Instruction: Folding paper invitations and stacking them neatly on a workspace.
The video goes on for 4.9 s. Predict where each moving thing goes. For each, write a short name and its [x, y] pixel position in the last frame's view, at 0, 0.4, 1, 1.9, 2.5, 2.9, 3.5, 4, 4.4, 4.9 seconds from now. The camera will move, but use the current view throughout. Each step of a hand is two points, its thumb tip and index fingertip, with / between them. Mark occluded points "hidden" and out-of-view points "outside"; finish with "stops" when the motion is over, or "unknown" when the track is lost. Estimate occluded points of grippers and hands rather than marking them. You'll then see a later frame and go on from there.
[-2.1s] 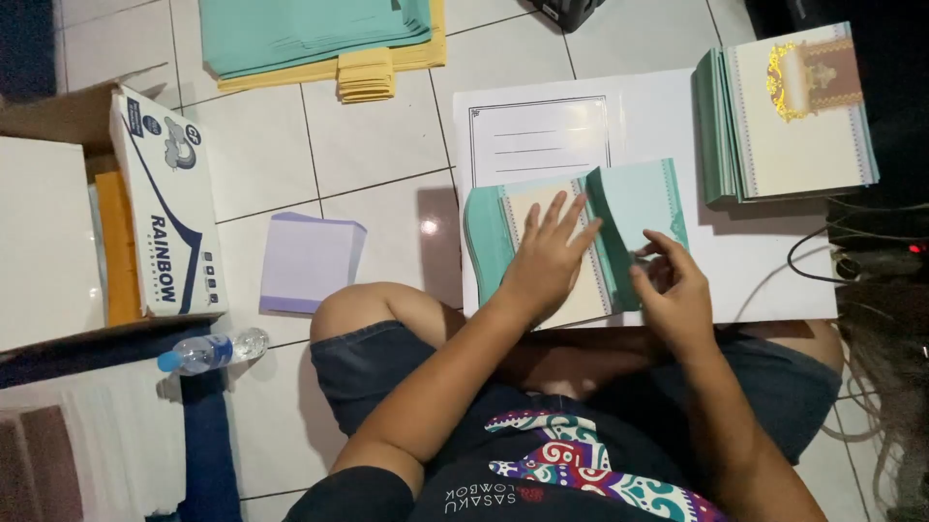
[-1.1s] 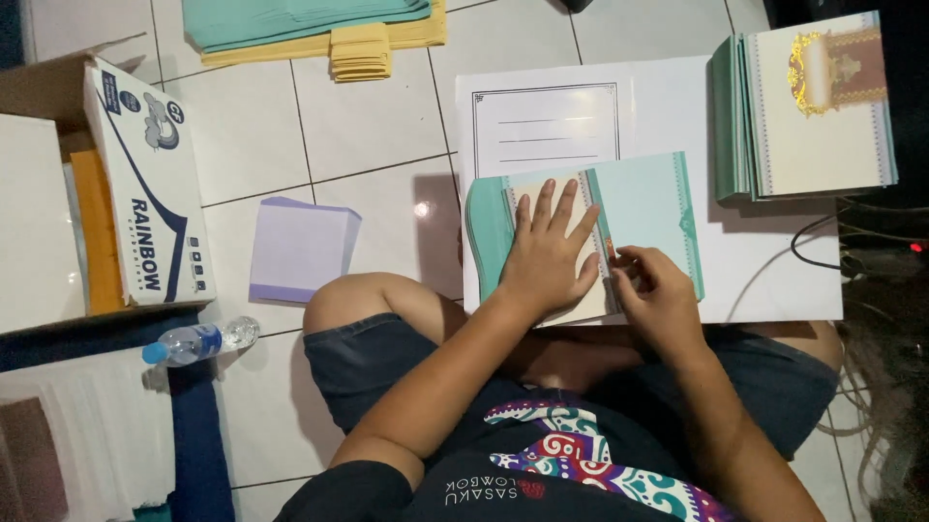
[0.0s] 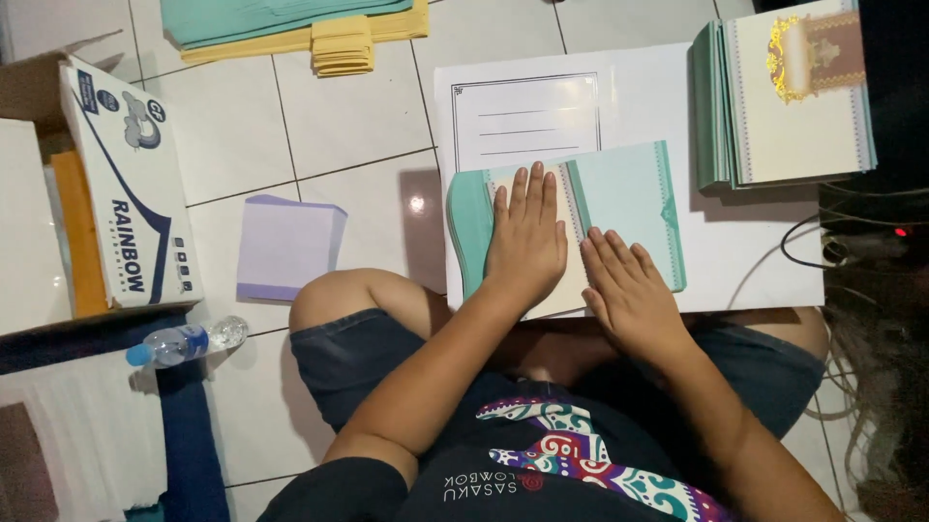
teal and cream invitation card: [541, 239] [547, 238] [549, 236] [552, 229] [793, 100] [767, 96] [770, 86] [781, 83] stops
left hand: [560, 224]/[551, 176] [556, 223]/[549, 174] [557, 223]/[552, 176] [552, 302]/[567, 272] [581, 238]/[591, 209] [584, 260]/[583, 207] [585, 254]/[589, 212] [584, 255]/[589, 212] [584, 252]/[575, 203] [584, 247]/[582, 207]
right hand: [584, 290]/[582, 242] [559, 214]/[557, 168] [565, 204]/[561, 159] [621, 257]/[599, 216] [841, 142]/[891, 97] [815, 119]/[842, 95] [665, 160]/[724, 122] [713, 120]/[762, 106] [707, 178]/[753, 147] [647, 252]/[668, 216]

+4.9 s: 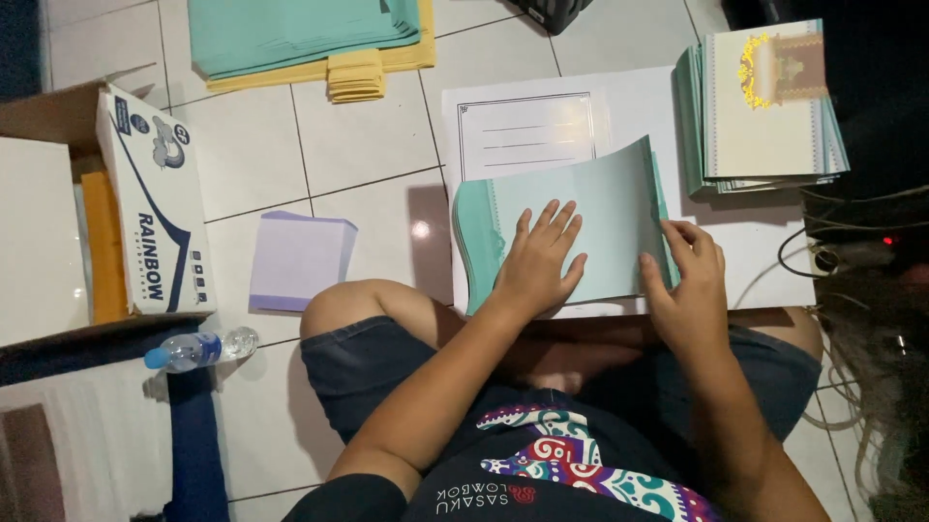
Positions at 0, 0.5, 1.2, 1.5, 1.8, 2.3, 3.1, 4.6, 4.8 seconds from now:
teal and cream invitation card: [566, 232] [533, 235] [532, 239] [532, 237] [541, 238] [533, 240] [499, 267] [540, 237] [537, 238]
left hand: [583, 255]/[580, 217] [544, 221]/[521, 170] [550, 230]/[548, 194] [552, 230]/[550, 193] [549, 230]/[548, 194] [564, 248]/[578, 230] [553, 262]/[561, 242] [553, 235]/[553, 195] [554, 235]/[551, 192]
right hand: [642, 255]/[660, 222] [583, 296]/[567, 268] [578, 261]/[562, 223] [581, 258]/[563, 218] [578, 212]/[557, 172] [608, 296]/[590, 248] [634, 278]/[634, 230] [563, 230]/[555, 186] [560, 227]/[558, 185]

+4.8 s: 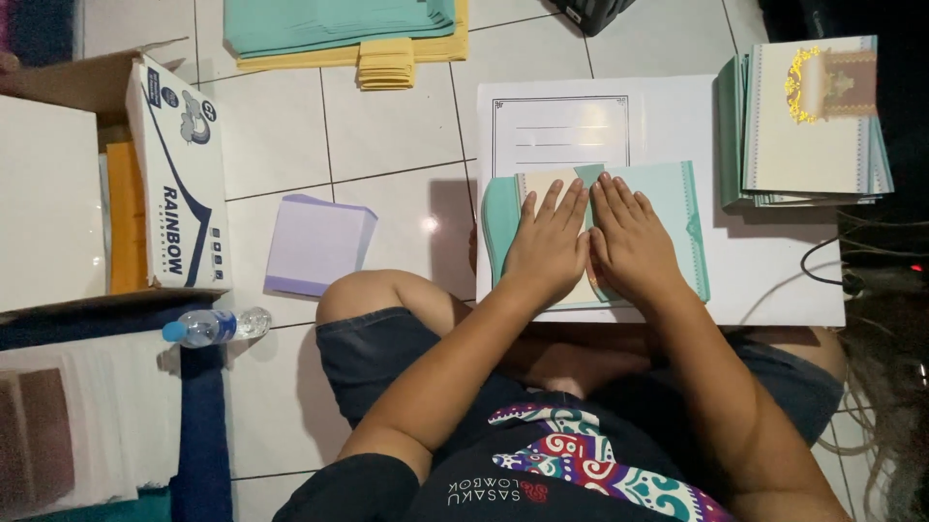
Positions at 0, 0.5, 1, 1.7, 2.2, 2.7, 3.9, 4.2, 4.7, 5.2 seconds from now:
teal and cream invitation card: [566, 238] [569, 239] [573, 243] [580, 233] [576, 233] [573, 238] [574, 238] [578, 241] [578, 238] [585, 233]
left hand: [585, 236]/[586, 193] [583, 234]/[585, 196] [574, 241]/[583, 196] [611, 253]/[639, 239] [615, 249]/[619, 239] [592, 236]/[595, 195] [590, 232]/[590, 187] [587, 234]/[589, 192] [612, 319]/[629, 284] [599, 310]/[618, 295]
right hand: [592, 229]/[593, 186] [590, 232]/[590, 190] [593, 311]/[609, 258] [637, 282]/[634, 252] [627, 273]/[614, 254] [615, 259]/[612, 247] [605, 248]/[605, 204] [617, 249]/[612, 209] [679, 279]/[683, 226] [677, 275]/[670, 228]

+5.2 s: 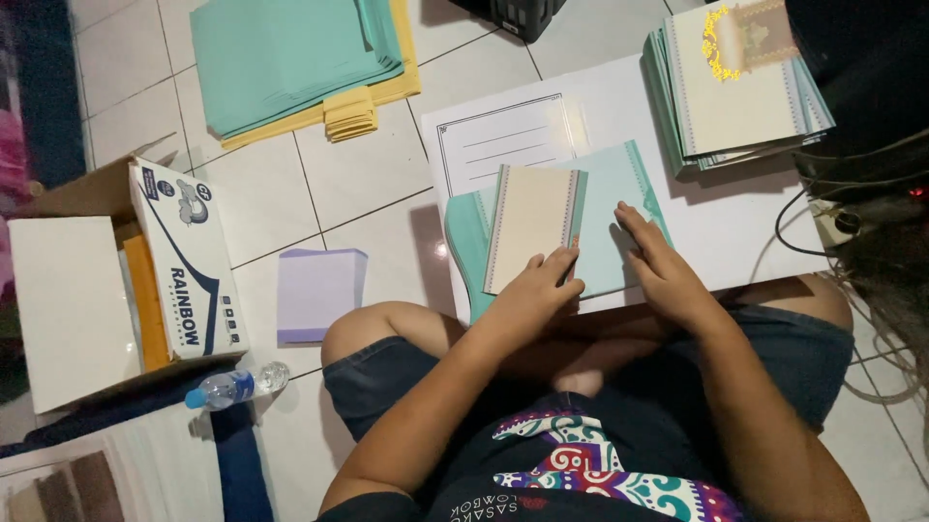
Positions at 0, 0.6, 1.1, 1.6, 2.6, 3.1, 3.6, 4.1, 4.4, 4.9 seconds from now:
teal and cream invitation card: [534, 232] [589, 230] [727, 83] stops
teal and cream invitation card: [610, 218] [610, 218] [610, 218] [610, 218] [482, 276] [468, 271] [459, 265] [472, 267] [481, 272] [482, 305]
left hand: [568, 303]/[580, 286] [577, 270]/[579, 253] [588, 267]/[576, 218] [579, 261]/[568, 219] [498, 223]/[483, 190] [544, 229]/[538, 190] [539, 229]/[532, 189] [540, 230]/[531, 190] [555, 249]/[571, 231] [536, 245]/[555, 236]
right hand: [634, 255]/[616, 210] [660, 216]/[644, 207] [776, 103]/[802, 63] [634, 250]/[663, 226] [580, 290]/[564, 252] [562, 268]/[552, 225] [560, 267]/[565, 222] [553, 235]/[552, 194] [578, 276]/[595, 228] [634, 258]/[632, 224]

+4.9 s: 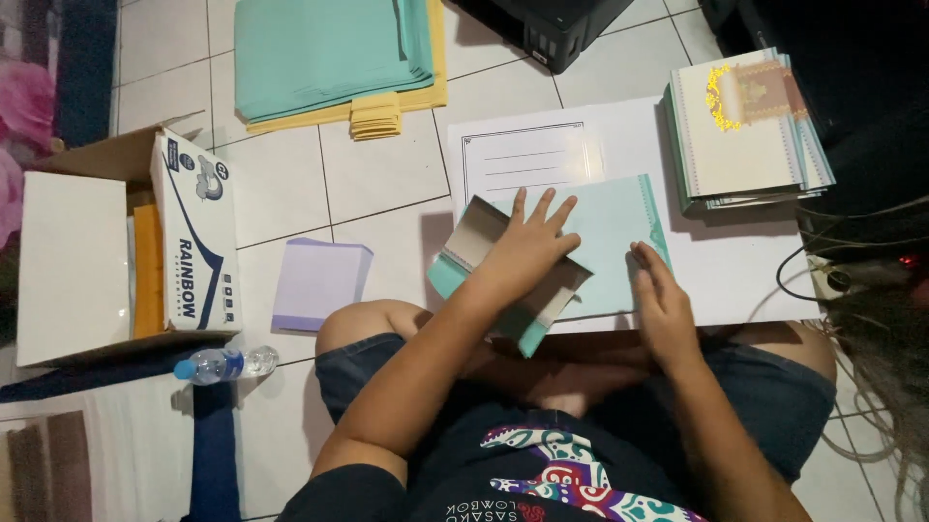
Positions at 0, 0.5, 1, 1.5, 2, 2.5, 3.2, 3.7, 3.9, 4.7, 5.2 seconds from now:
teal and cream invitation card: [512, 273] [548, 250] [528, 251] [535, 252] [538, 255] [542, 257] [540, 256] [544, 249] [551, 248] [542, 245] [547, 234]
left hand: [549, 253]/[568, 246] [500, 227]/[486, 194] [562, 245]/[544, 208] [549, 248]/[543, 209] [550, 248]/[547, 208] [548, 248]/[547, 207] [545, 250]/[543, 208] [540, 247]/[551, 226] [572, 260]/[585, 242] [560, 238]/[560, 199] [573, 226]/[569, 189]
right hand: [642, 274]/[642, 243] [587, 274]/[603, 243] [569, 280]/[566, 247] [566, 258]/[553, 223] [582, 286]/[567, 245] [572, 241]/[548, 197] [570, 254]/[553, 209] [598, 276]/[608, 229] [614, 260]/[611, 241] [582, 273]/[589, 248] [597, 272]/[581, 225]

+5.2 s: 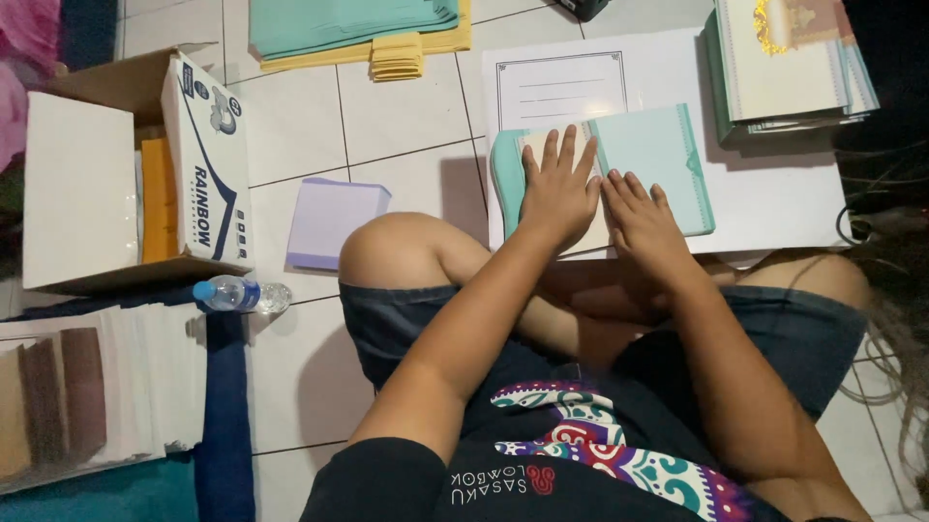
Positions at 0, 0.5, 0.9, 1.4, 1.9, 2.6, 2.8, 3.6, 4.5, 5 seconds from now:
teal and cream invitation card: [568, 191] [576, 191] [565, 196] [563, 198] [564, 194] [846, 27] [809, 52] [788, 75] [798, 62] [642, 174]
stack of folded invitations: [787, 59] [787, 59] [787, 59] [787, 59] [787, 59] [787, 59] [787, 59] [790, 73] [783, 66] [649, 171]
left hand: [597, 179]/[594, 143] [584, 180]/[580, 142] [585, 183]/[586, 143] [607, 213]/[600, 171] [599, 251]/[608, 227] [675, 142]/[688, 108] [738, 97]/[695, 69] [761, 104]/[725, 64] [609, 10]/[668, 28] [576, 160]/[591, 131]
right hand: [617, 229]/[604, 180] [592, 167]/[582, 129] [612, 221]/[591, 175] [627, 200]/[625, 148] [635, 196]/[629, 155] [878, 58]/[927, 10] [841, 89]/[871, 63] [820, 116]/[833, 107] [863, 102]/[864, 49] [712, 172]/[706, 109]

